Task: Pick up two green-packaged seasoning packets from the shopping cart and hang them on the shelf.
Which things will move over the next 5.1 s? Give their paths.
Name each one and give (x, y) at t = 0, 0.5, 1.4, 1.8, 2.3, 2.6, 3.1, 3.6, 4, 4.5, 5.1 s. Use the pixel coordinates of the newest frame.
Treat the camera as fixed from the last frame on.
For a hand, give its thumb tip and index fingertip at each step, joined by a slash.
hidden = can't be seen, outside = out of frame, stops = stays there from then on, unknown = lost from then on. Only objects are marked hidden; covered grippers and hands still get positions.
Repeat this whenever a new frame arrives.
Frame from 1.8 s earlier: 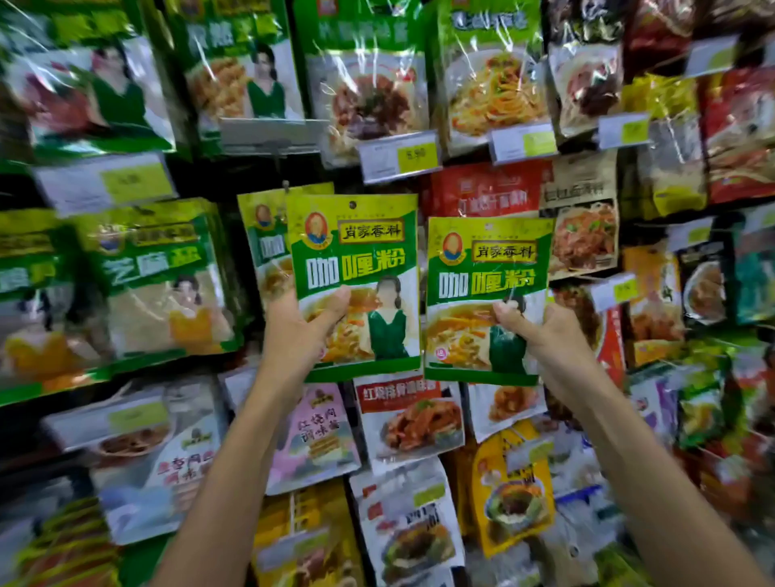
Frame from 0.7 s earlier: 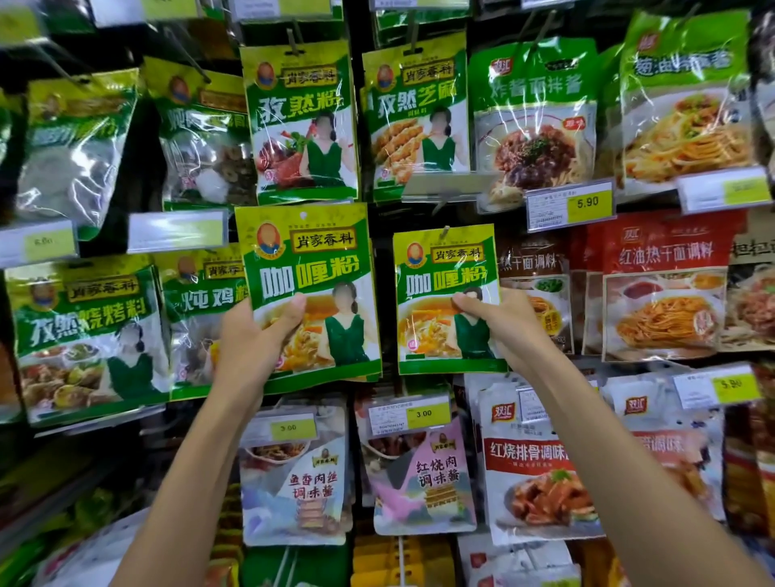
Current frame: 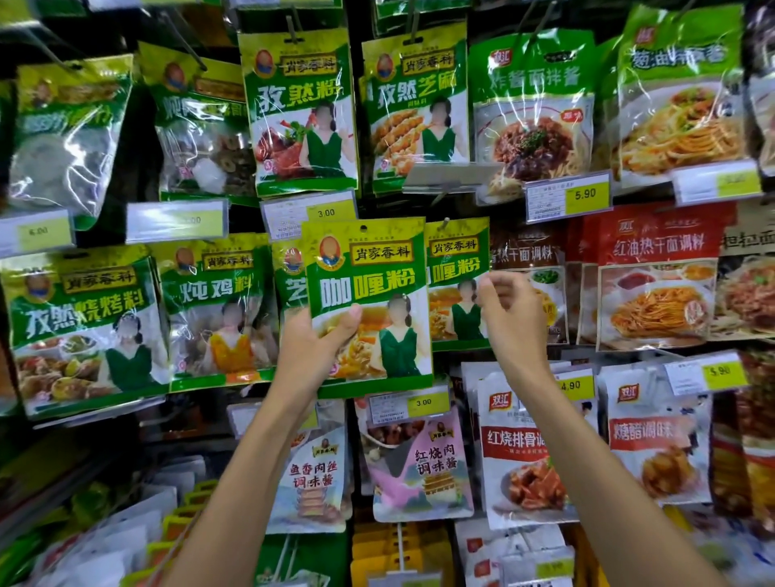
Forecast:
green curry powder packet: (368, 306) (431, 313) (454, 290) (458, 284) (453, 289) (451, 292) (441, 288) (436, 286) (440, 286) (411, 283) (411, 283)
left hand: (367, 305)/(364, 307) (328, 237)/(322, 230) (328, 209)/(312, 186) (328, 210)/(312, 187) (328, 211)/(312, 188) (328, 210)/(312, 187) (327, 211)/(313, 188) (328, 212)/(313, 187) (330, 210)/(314, 184) (530, 379)/(535, 376) outside
right hand: (482, 275)/(480, 279) (454, 269)/(457, 297) (472, 250)/(466, 273) (482, 249)/(477, 271) (471, 253)/(492, 270) (468, 257)/(483, 275) (455, 289)/(477, 307) (450, 291)/(476, 299) (459, 287)/(474, 283) (661, 424)/(640, 428) outside

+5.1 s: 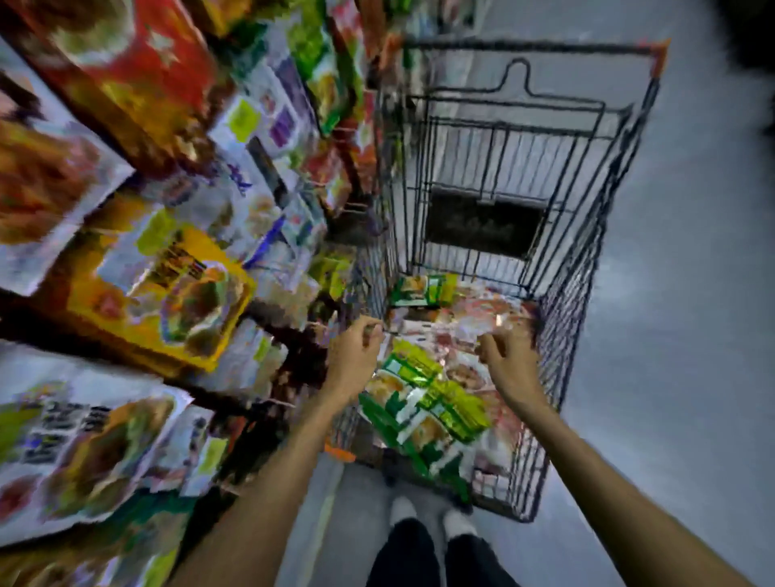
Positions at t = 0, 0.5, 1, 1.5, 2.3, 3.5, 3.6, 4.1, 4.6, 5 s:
green curry powder packet: (441, 426) (441, 427) (445, 429) (446, 411) (413, 244) hidden hidden hidden hidden hidden
green curry powder packet: (397, 381) (402, 379) (404, 381) (408, 382) (279, 251) hidden hidden hidden hidden hidden
left hand: (377, 327)/(378, 327) (388, 382)/(382, 364) (398, 393)/(381, 359) (406, 391)/(391, 368) (270, 249)/(262, 244) unknown
right hand: (485, 335)/(477, 355) (454, 430)/(455, 446) (444, 435)/(460, 455) (447, 416)/(446, 420) (420, 238)/(424, 259) unknown

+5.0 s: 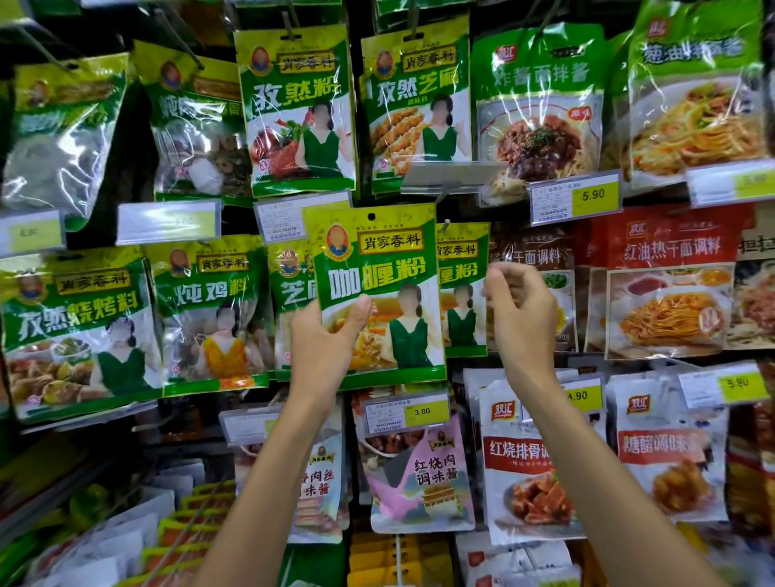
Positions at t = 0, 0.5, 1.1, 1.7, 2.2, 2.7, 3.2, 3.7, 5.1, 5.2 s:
green curry powder packet: (377, 295) (437, 310) (457, 291) (454, 292) (445, 288) stops
left hand: (371, 292)/(356, 306) (363, 265)/(364, 268) (329, 208)/(313, 187) (330, 207)/(313, 187) (338, 218)/(328, 192) (702, 583)/outside outside outside outside outside
right hand: (489, 270)/(486, 270) (461, 272)/(453, 294) (478, 254)/(469, 279) (465, 255)/(466, 277) (512, 274)/(505, 288) outside outside unknown

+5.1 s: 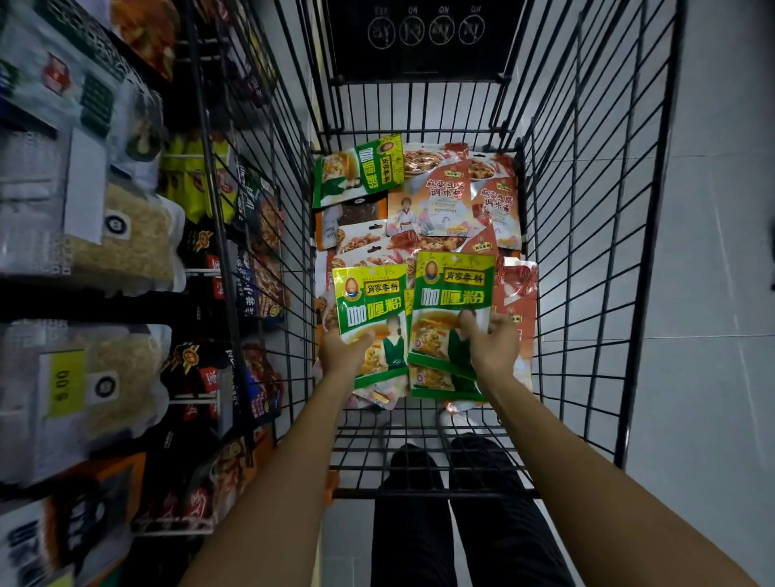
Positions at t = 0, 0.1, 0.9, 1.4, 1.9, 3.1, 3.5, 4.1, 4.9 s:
green curry powder packet: (449, 312) (443, 316) (455, 125) hidden hidden hidden hidden hidden hidden
green curry powder packet: (372, 323) (372, 324) (88, 223) hidden hidden hidden hidden hidden hidden
left hand: (371, 332)/(359, 328) (372, 333)/(358, 331) (120, 232)/(85, 208) unknown
right hand: (468, 311)/(473, 319) (448, 322)/(455, 322) (461, 137)/(461, 155) unknown

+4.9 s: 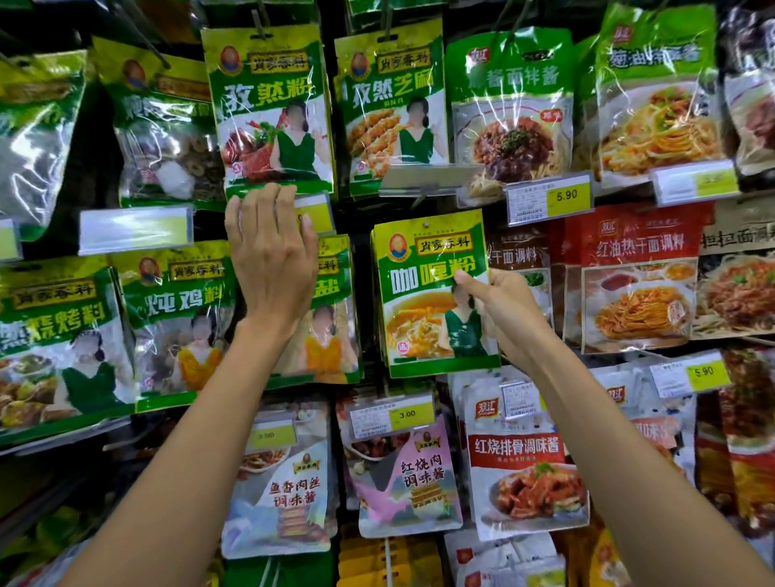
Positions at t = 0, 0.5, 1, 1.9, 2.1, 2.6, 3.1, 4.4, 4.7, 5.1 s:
left hand: (298, 213)/(282, 191) (298, 213)/(283, 193) (412, 310)/(411, 292) outside outside outside outside outside outside outside
right hand: (454, 269)/(462, 301) (449, 274)/(450, 307) (558, 361)/(548, 366) outside outside outside outside outside outside outside

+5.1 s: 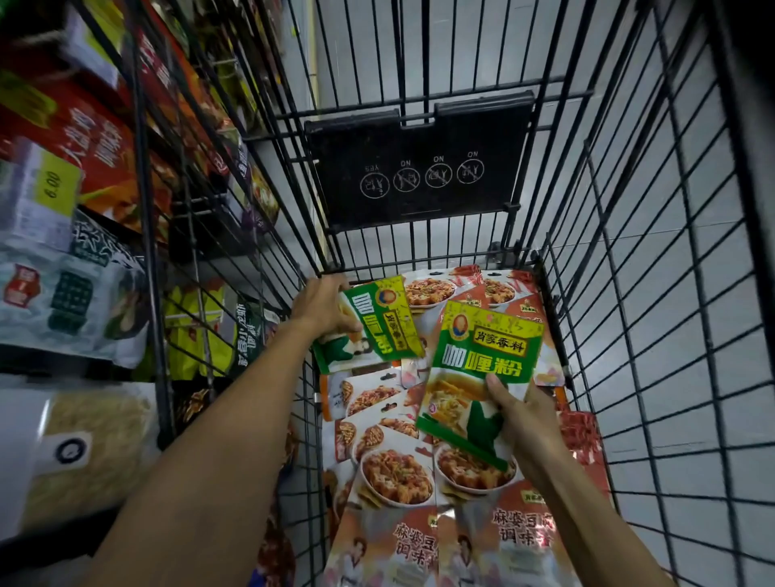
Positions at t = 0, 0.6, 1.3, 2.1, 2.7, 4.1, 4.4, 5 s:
green curry powder packet: (480, 381) (568, 385) hidden hidden hidden hidden hidden hidden
green curry powder packet: (368, 323) (359, 301) hidden hidden hidden hidden hidden hidden
left hand: (361, 328)/(348, 298) (362, 311)/(316, 303) unknown
right hand: (486, 375)/(481, 377) (548, 391)/(566, 400) unknown

